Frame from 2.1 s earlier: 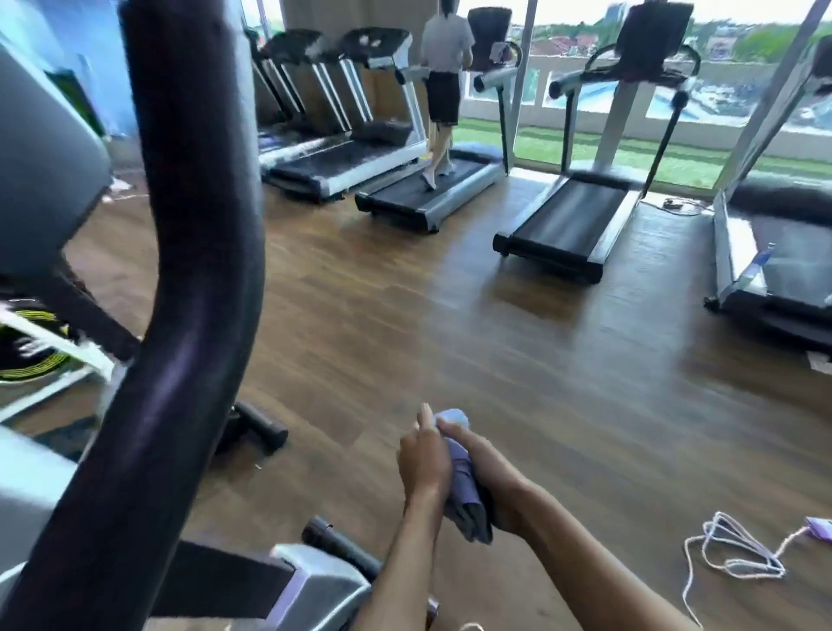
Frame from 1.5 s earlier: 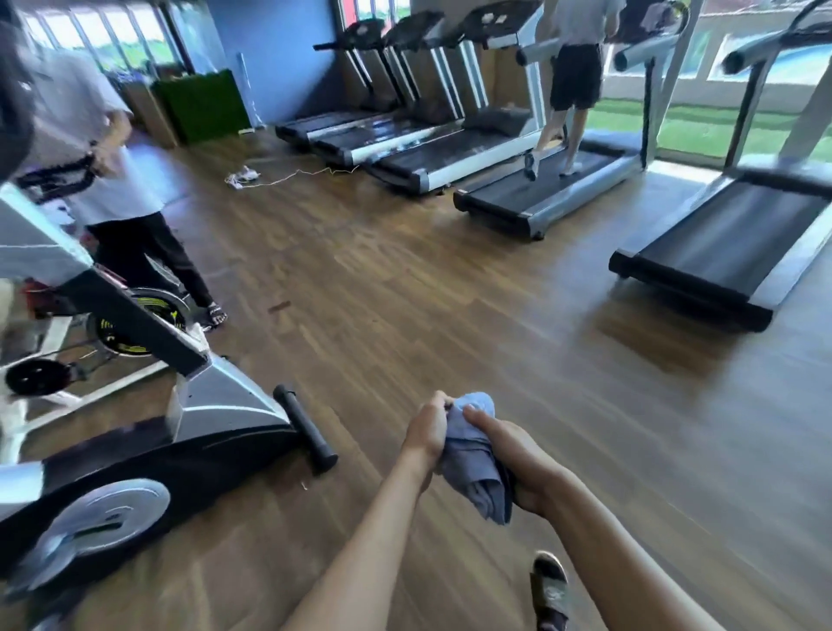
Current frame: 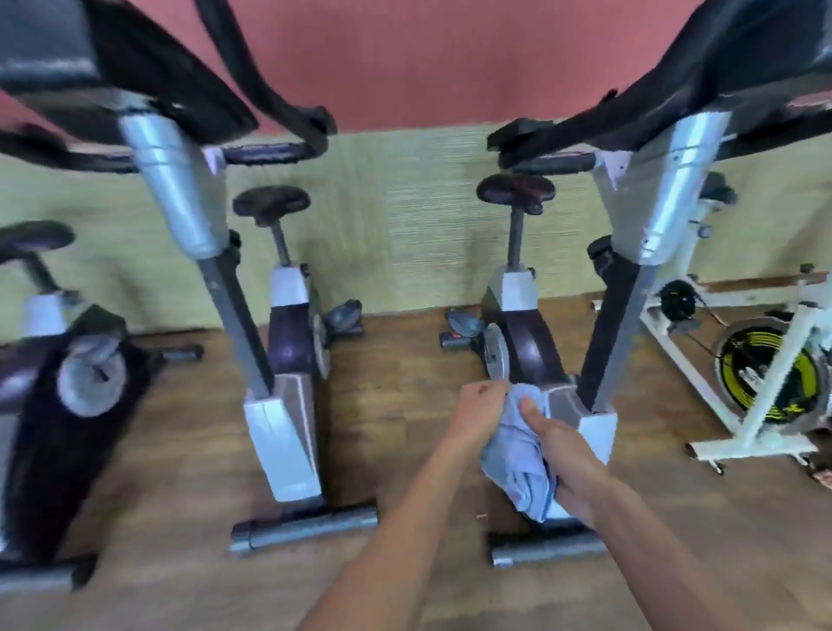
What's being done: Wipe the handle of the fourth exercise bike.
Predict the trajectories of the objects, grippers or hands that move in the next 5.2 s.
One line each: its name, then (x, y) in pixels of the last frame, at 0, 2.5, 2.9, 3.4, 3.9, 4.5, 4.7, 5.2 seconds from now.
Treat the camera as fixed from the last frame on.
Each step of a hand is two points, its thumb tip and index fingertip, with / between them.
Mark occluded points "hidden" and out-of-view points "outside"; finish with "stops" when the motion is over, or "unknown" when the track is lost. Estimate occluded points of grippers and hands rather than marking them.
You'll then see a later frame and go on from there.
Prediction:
light blue cleaning cloth: (519, 451) (283, 204) (271, 201) (273, 185) (269, 162) (269, 151) (269, 155) (270, 148)
left hand: (501, 387)/(510, 398) (264, 190)/(263, 220) (255, 205)/(261, 214) (251, 174)/(260, 196) (258, 145)/(251, 168) (263, 139)/(252, 150) (271, 142)/(250, 152) (259, 126)/(254, 151)
right hand: (518, 397)/(493, 429) (270, 183)/(276, 190) (254, 187)/(255, 192) (258, 168)/(255, 185) (259, 145)/(248, 161) (281, 151)/(248, 149) (254, 144)/(244, 152) (265, 132)/(255, 159)

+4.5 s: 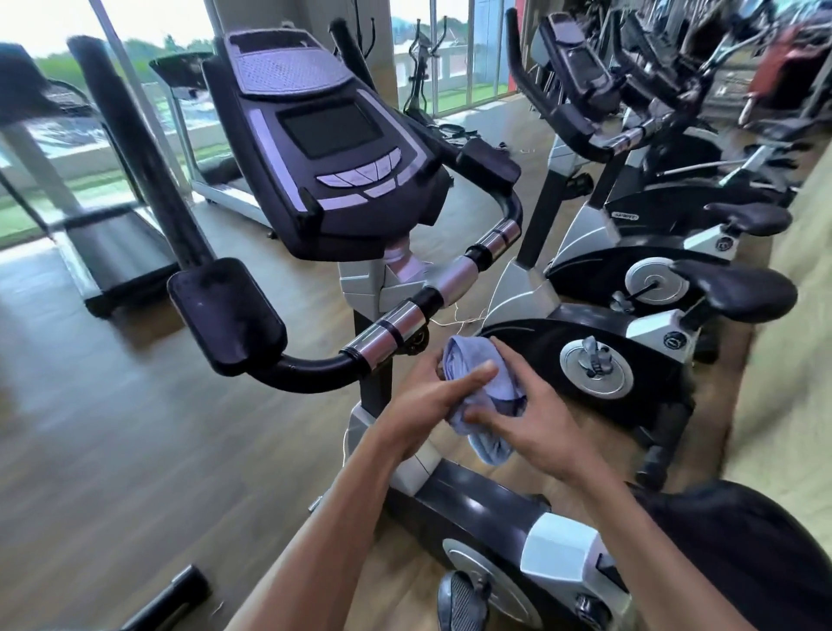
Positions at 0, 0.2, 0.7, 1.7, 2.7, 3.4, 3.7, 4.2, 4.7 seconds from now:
light blue cleaning cloth: (481, 393) (496, 404) (507, 406) (535, 344) (564, 394) (615, 401) (606, 398) (537, 394) (542, 376)
left hand: (500, 378)/(487, 360) (505, 402)/(495, 362) (511, 361)/(493, 366) (520, 325)/(510, 298) (508, 301)/(520, 318) (567, 387)/(611, 430) (559, 375)/(594, 395) (551, 353)/(565, 358) (534, 348)/(530, 329)
right hand: (462, 411)/(479, 347) (511, 370)/(500, 353) (523, 388)/(500, 380) (558, 324)/(546, 353) (609, 353)/(596, 365) (622, 350)/(612, 360) (627, 340)/(633, 360) (548, 398)/(525, 360) (550, 386)/(546, 397)

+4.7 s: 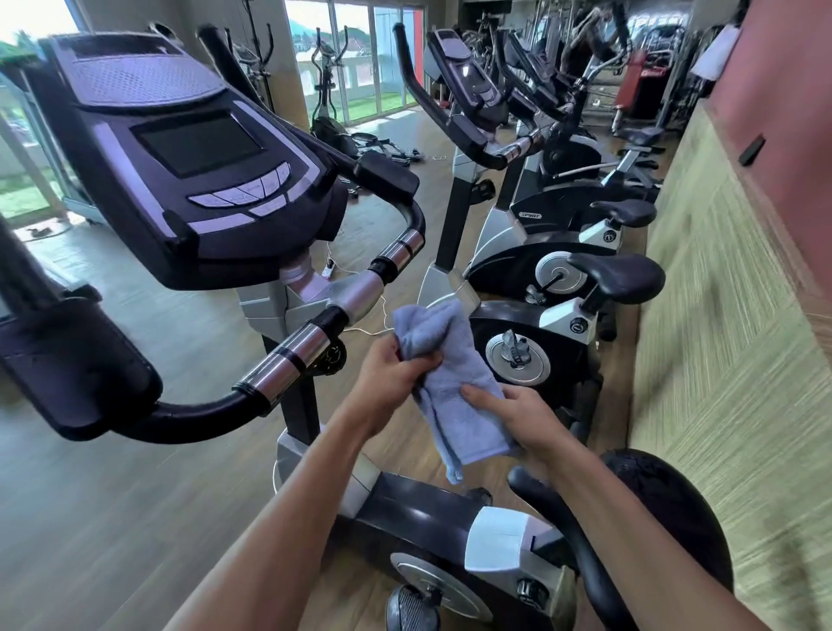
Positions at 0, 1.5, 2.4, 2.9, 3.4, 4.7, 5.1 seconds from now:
light blue cleaning cloth: (451, 384) (395, 357) outside outside outside outside outside
left hand: (441, 357)/(435, 338) (407, 352)/(383, 347) outside outside outside outside outside
right hand: (458, 393)/(458, 402) (423, 317)/(410, 286) outside outside outside outside outside

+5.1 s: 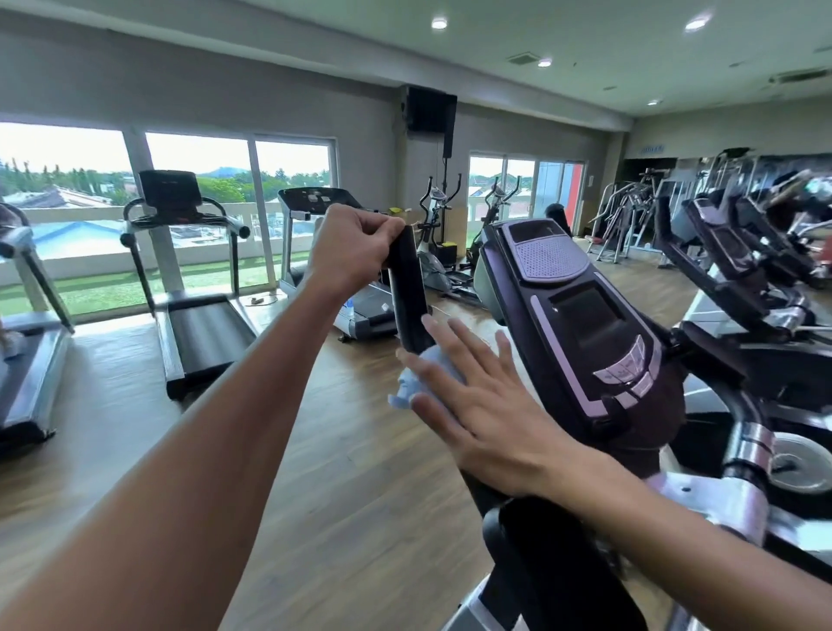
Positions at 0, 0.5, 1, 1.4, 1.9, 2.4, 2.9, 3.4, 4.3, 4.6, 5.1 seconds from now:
light blue cleaning cloth: (429, 380) (467, 446) (442, 402) (456, 439) (442, 408) (425, 365) (437, 392) (430, 370) (418, 336) (416, 342) (427, 369)
right hand: (412, 394)/(397, 343) (452, 461)/(415, 434) (414, 420)/(396, 410) (429, 444)/(392, 423) (418, 427)/(445, 331) (400, 345)/(429, 278) (417, 380)/(431, 310) (409, 355)/(428, 297) (402, 323)/(430, 264) (396, 319)/(407, 263) (406, 356)/(415, 296)

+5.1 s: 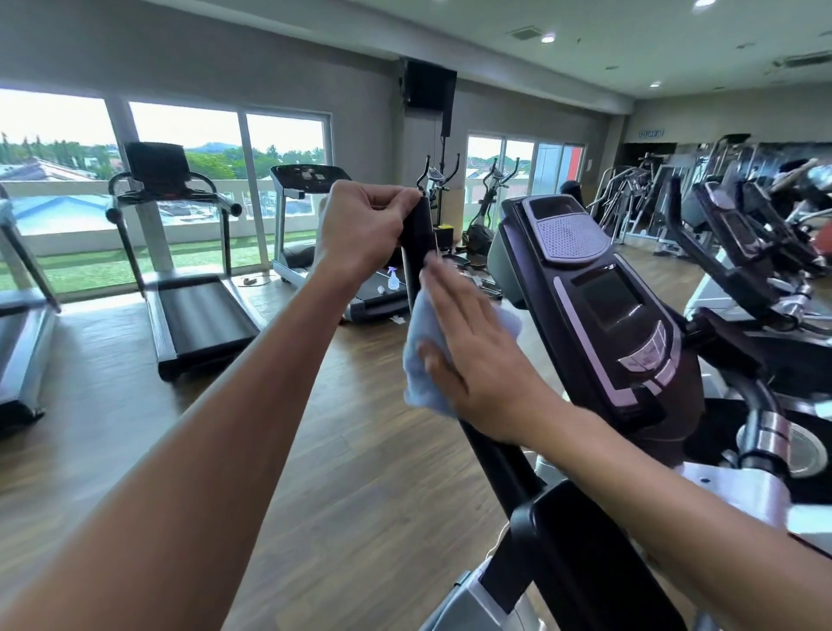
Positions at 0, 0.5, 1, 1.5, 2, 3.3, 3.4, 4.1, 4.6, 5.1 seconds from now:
light blue cleaning cloth: (445, 354) (464, 399) (493, 444) (476, 356) (573, 540) (615, 610) (551, 510) outside outside outside
left hand: (416, 193)/(423, 196) (422, 218)/(406, 192) (429, 228)/(431, 242) (423, 213)/(420, 259) (448, 322)/(441, 326) (447, 327)/(413, 311) (448, 327)/(408, 307) (603, 431)/(610, 489) (607, 450)/(617, 513) (623, 458)/(634, 509)
right hand: (424, 339)/(432, 274) (436, 385)/(424, 332) (464, 446)/(437, 393) (460, 311)/(470, 289) (514, 517)/(498, 426) (571, 590)/(543, 500) (506, 506)/(497, 450) outside/(646, 579) outside/(652, 620) outside/(680, 588)

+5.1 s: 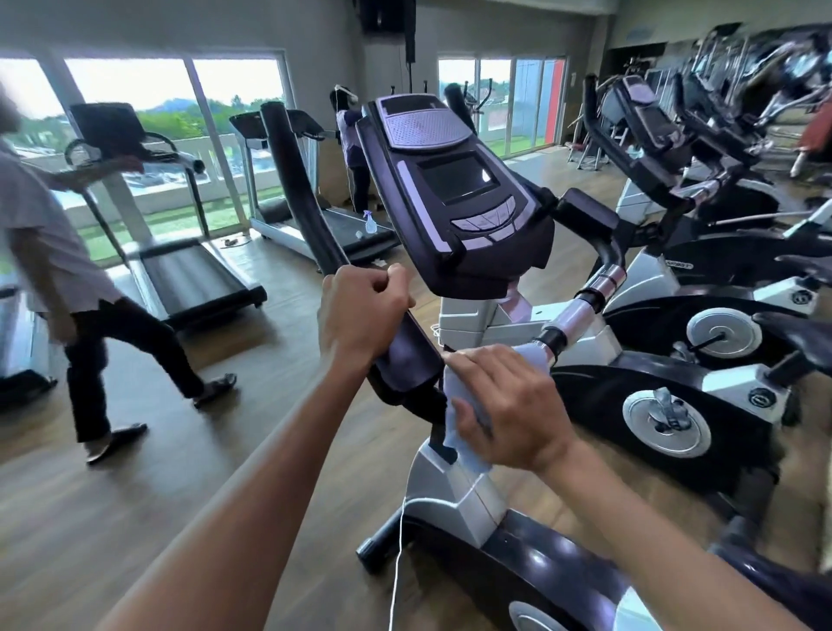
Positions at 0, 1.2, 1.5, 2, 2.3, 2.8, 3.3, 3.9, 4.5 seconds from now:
light blue cleaning cloth: (481, 401) (530, 345) (479, 410) (475, 396) (471, 411) (474, 406) (479, 387) (478, 389) (458, 415)
right hand: (456, 384)/(456, 352) (541, 313)/(524, 308) (474, 393)/(455, 373) (458, 370)/(453, 374) (467, 391)/(452, 383) (469, 367)/(455, 358) (481, 342)/(467, 345) (492, 347)/(473, 342) (465, 369)/(451, 368)

